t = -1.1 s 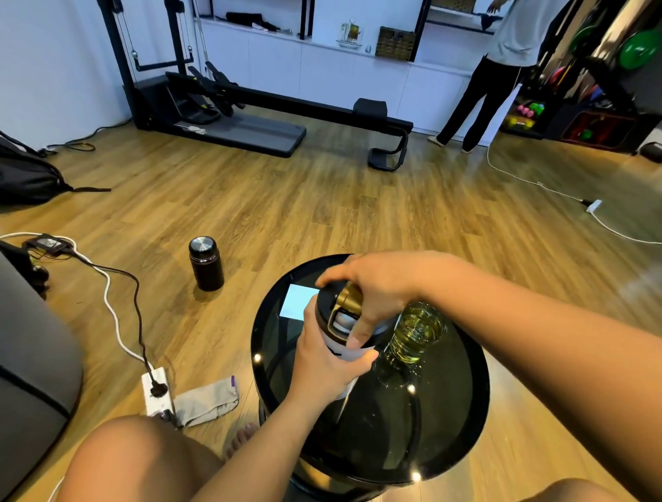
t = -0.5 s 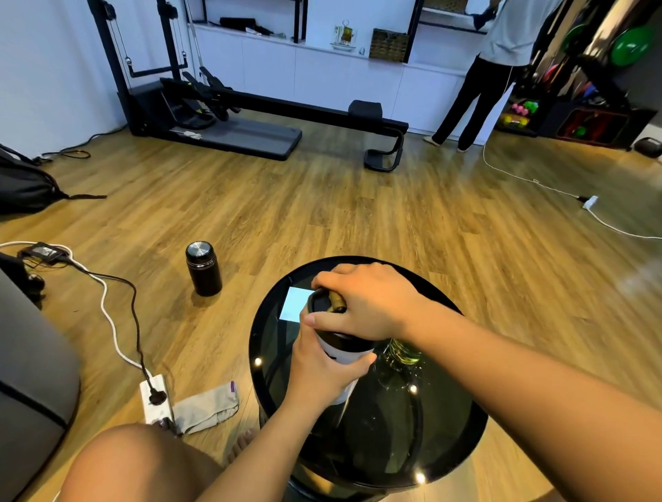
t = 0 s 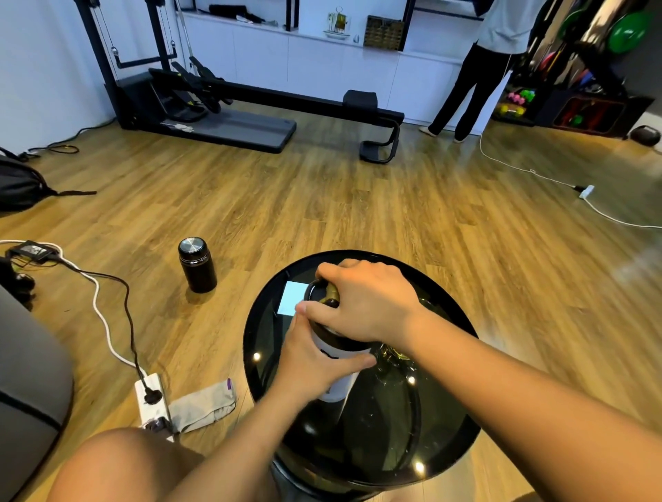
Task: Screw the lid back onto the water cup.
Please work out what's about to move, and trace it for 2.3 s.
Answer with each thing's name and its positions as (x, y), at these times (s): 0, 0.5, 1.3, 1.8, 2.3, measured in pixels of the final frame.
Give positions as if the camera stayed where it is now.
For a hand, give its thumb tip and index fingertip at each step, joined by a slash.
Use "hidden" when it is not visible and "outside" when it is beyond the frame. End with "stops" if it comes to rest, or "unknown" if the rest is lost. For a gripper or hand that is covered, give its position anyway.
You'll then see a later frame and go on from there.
left hand: (374, 358)/(334, 309) (368, 353)/(354, 330) (371, 352)/(354, 324) stops

